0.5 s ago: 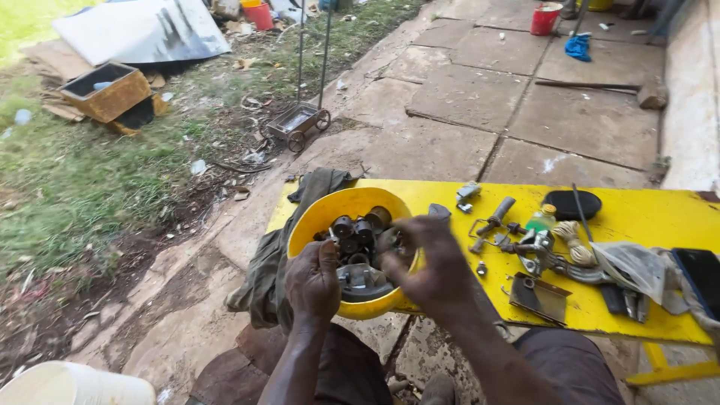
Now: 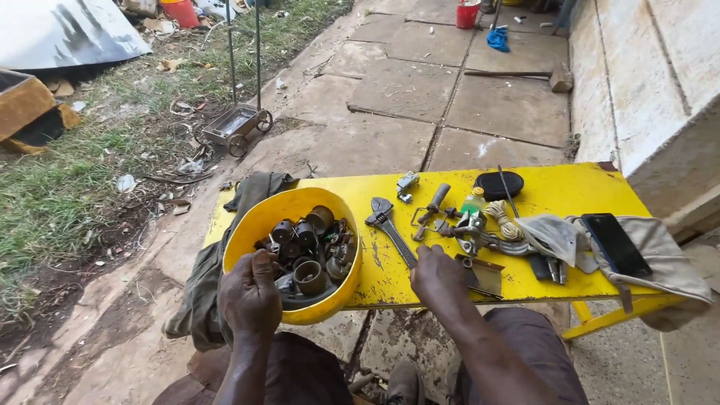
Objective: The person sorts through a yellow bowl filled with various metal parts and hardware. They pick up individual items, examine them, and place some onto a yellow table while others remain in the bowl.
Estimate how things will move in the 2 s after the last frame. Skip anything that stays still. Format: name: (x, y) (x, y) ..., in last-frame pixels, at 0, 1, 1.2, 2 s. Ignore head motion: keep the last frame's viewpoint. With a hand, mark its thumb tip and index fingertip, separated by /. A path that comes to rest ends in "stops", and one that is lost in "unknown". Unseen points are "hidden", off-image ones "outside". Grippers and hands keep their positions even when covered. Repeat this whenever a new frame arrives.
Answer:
rusty flat metal plate: (481, 277) (481, 277) (469, 276) (319, 223)
left hand: (260, 252)/(275, 261) (255, 251)/(271, 260) (256, 252)/(272, 260) (248, 268)/(241, 246)
right hand: (416, 270)/(421, 253) (477, 300)/(495, 252) (468, 303)/(478, 260) (327, 215)/(340, 212)

